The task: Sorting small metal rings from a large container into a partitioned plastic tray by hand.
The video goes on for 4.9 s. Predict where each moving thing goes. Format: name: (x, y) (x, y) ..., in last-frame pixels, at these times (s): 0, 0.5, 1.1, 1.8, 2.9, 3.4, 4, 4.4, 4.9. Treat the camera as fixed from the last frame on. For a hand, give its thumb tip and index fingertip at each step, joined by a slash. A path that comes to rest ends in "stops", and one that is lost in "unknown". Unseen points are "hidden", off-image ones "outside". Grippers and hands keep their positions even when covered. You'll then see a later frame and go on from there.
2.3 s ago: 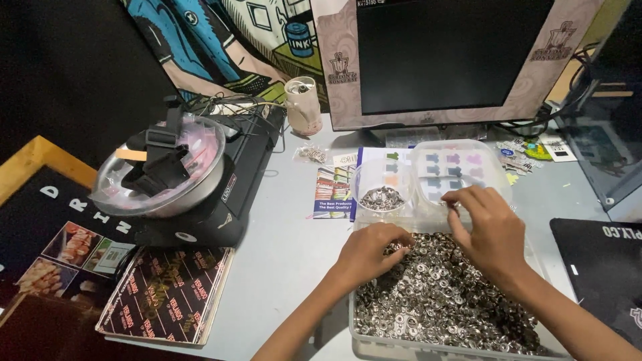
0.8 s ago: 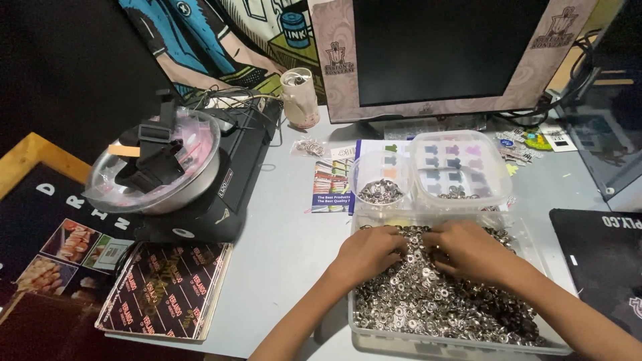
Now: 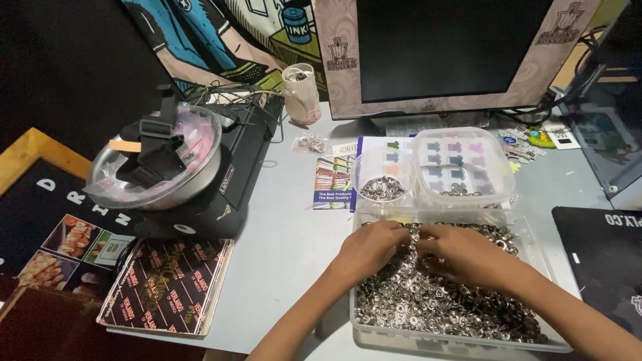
small metal ring: hidden hidden hidden hidden hidden hidden (414, 231) (413, 227) (371, 190)
left hand: (391, 248)/(402, 244) (389, 244)/(403, 241) (391, 243)/(403, 240) (393, 246)/(404, 240) (399, 258)/(404, 251) (396, 259)/(402, 256) (404, 240)/(412, 231) (416, 229)/(412, 222) (368, 192)/(369, 190)
right hand: (434, 268)/(415, 255) (437, 260)/(422, 253) (429, 280)/(402, 264) (429, 263)/(410, 259) (427, 272)/(423, 269) (423, 270)/(414, 261) (422, 238)/(419, 238) (421, 227)/(414, 226) (426, 257)/(415, 251)

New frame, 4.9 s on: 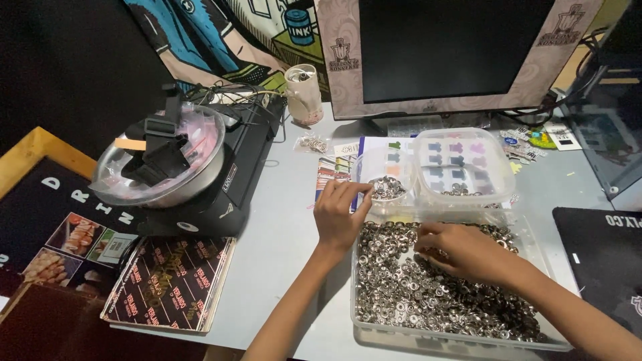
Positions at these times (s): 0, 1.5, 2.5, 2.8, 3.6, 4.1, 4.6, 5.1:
left hand: (369, 192)/(370, 189) (401, 265)/(404, 263) (415, 239)/(416, 232) (412, 232)/(410, 229) (397, 219)/(399, 213) (401, 263)/(403, 250) stops
right hand: (427, 256)/(415, 251) (449, 289)/(444, 289) (428, 237)/(423, 234) (425, 237)/(418, 232) (431, 311)/(407, 310) (483, 247)/(483, 257) (436, 285)/(431, 287) (449, 246)/(448, 245)

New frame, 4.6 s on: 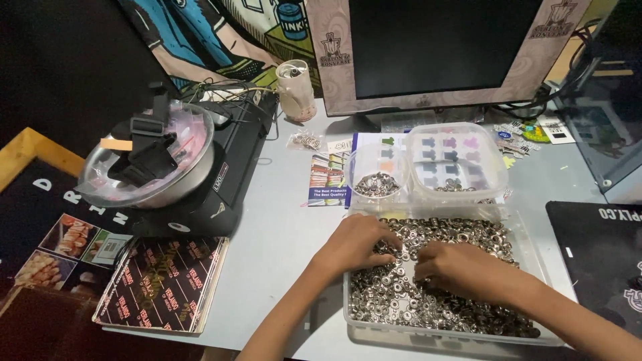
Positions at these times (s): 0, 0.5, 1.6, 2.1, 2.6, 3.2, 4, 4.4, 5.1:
small metal ring: hidden hidden (409, 242) (381, 202) (368, 187) hidden hidden hidden hidden
left hand: (394, 262)/(399, 250) (393, 260)/(396, 248) (406, 244)/(406, 239) (379, 203)/(379, 200) (367, 193)/(366, 189) (400, 236)/(403, 232) (400, 238)/(409, 227) (401, 254)/(409, 240) (404, 248)/(407, 243)
right hand: (429, 282)/(425, 284) (442, 243)/(441, 242) (419, 246)/(413, 242) (421, 254)/(412, 251) (426, 268)/(413, 261) (424, 302)/(418, 296) (431, 257)/(415, 246) (427, 265)/(421, 271) (428, 271)/(417, 263)

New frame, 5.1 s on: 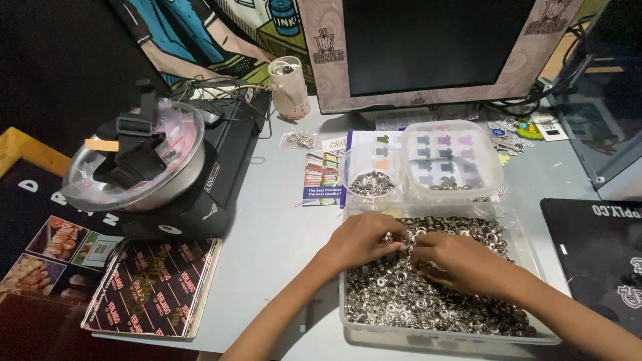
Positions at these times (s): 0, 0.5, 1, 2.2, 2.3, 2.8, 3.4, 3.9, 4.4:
small metal ring: hidden (416, 255) (442, 191) hidden hidden hidden hidden hidden hidden
left hand: (400, 248)/(403, 243) (399, 247)/(399, 245) (399, 246)/(405, 241) (405, 248)/(409, 235) (407, 250)/(409, 240) (406, 239)/(412, 228) stops
right hand: (424, 271)/(413, 263) (422, 260)/(413, 251) (455, 207)/(446, 193) (439, 262)/(433, 255) (439, 263)/(435, 255) (443, 260)/(427, 259) (443, 263)/(431, 258) (441, 262)/(434, 250) (431, 247)/(430, 242)

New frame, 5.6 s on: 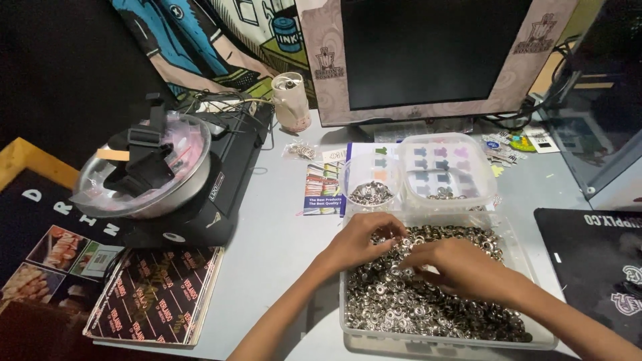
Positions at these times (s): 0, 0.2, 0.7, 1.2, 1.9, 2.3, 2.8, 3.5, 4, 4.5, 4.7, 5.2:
left hand: (395, 241)/(405, 235) (401, 239)/(406, 232) (389, 307)/(370, 313) outside (299, 298)/(297, 295) (294, 302)/(295, 298) (299, 312)/(303, 308) outside (404, 304)/(422, 258) (385, 249)/(396, 240) (389, 243)/(395, 235) (386, 248)/(393, 239)
right hand: (415, 277)/(397, 272) (406, 277)/(396, 274) (402, 270)/(397, 269) (403, 266)/(401, 266) (443, 198)/(434, 187) (424, 301)/(396, 295) (451, 253)/(439, 255) (416, 264)/(405, 259) (422, 233)/(411, 225) (423, 238)/(411, 226) (418, 251)/(408, 243) (416, 250)/(415, 249)

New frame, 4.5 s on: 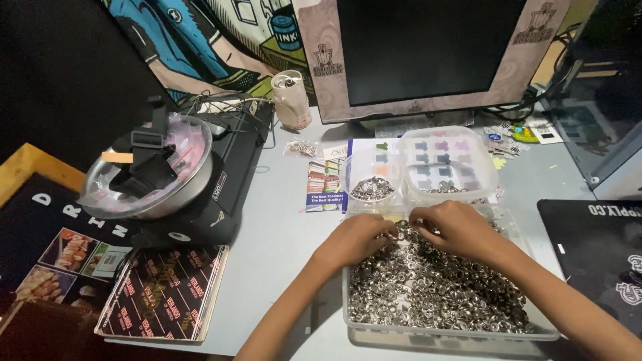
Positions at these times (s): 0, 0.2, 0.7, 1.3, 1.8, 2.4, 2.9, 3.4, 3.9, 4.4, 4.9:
small metal ring: hidden hidden hidden hidden hidden (402, 226) (372, 199) hidden hidden hidden hidden
left hand: (384, 243)/(395, 234) (388, 237)/(394, 228) (385, 242)/(391, 233) (382, 242)/(392, 236) (387, 250)/(392, 242) (399, 232)/(401, 218) (367, 201)/(370, 196) (380, 215)/(386, 212) (384, 259)/(395, 247) stops
right hand: (421, 232)/(409, 220) (416, 244)/(407, 237) (414, 244)/(414, 243) (428, 252)/(415, 245) (424, 260)/(417, 257) (409, 234)/(408, 233) (410, 224)/(404, 222) (412, 252)/(402, 242) (425, 247)/(429, 251) (413, 262)/(417, 259) (420, 246)/(410, 239)

